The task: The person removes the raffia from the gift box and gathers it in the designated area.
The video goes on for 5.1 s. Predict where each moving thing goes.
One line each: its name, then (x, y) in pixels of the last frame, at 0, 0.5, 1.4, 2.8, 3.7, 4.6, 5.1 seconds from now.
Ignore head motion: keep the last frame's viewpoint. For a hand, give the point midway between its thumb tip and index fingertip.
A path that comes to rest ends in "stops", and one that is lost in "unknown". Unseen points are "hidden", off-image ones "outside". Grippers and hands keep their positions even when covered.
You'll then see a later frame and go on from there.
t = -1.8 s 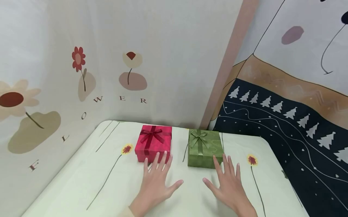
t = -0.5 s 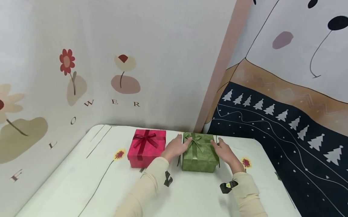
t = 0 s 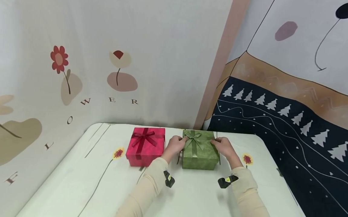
green gift box lid with bow: (200, 144) (200, 144) (203, 139) (212, 192) (206, 199) stops
left hand: (181, 141) (180, 140) (182, 136) (180, 193) (178, 205) (180, 212) (181, 210)
right hand: (209, 140) (209, 141) (212, 135) (225, 196) (218, 206) (218, 210) (210, 214)

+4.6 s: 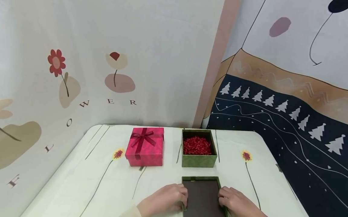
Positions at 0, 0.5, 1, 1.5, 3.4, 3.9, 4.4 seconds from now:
bunch of red raffia: (197, 146) (197, 146) (197, 146) (197, 146) (192, 147) (194, 146) (209, 135)
left hand: (180, 210) (181, 208) (178, 172) (181, 146) stops
right hand: (217, 208) (209, 211) (214, 170) (193, 144) (188, 150) (192, 143) (206, 126)

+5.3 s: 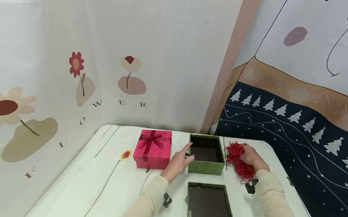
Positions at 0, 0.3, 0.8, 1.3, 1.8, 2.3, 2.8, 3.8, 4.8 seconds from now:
pink gift box lid with bow: (153, 144) (153, 144) (153, 144) (153, 144) (153, 144) (153, 144) (153, 144) (153, 142) (149, 137)
left hand: (188, 149) (189, 149) (189, 149) (190, 149) (184, 157) (150, 143) (134, 142) (132, 141) (127, 135)
right hand: (236, 152) (233, 154) (226, 141) (217, 140) (207, 149) (179, 142) (166, 141) (167, 141) (165, 135)

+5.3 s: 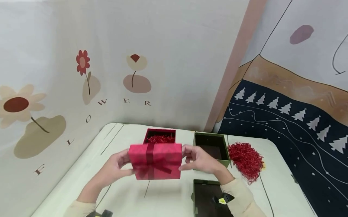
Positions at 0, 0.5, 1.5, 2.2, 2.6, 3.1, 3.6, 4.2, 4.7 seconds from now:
pink gift box lid with bow: (156, 161) (152, 197) (155, 200) (155, 200) (156, 197) stops
bunch of red raffia: (160, 140) (160, 140) (160, 140) (160, 140) (160, 140) (160, 140) (167, 144) stops
left hand: (135, 163) (131, 201) (132, 210) (136, 206) (139, 165) (153, 142) (163, 145) (161, 149) (159, 149)
right hand: (173, 165) (172, 199) (172, 208) (170, 206) (169, 173) (169, 142) stops

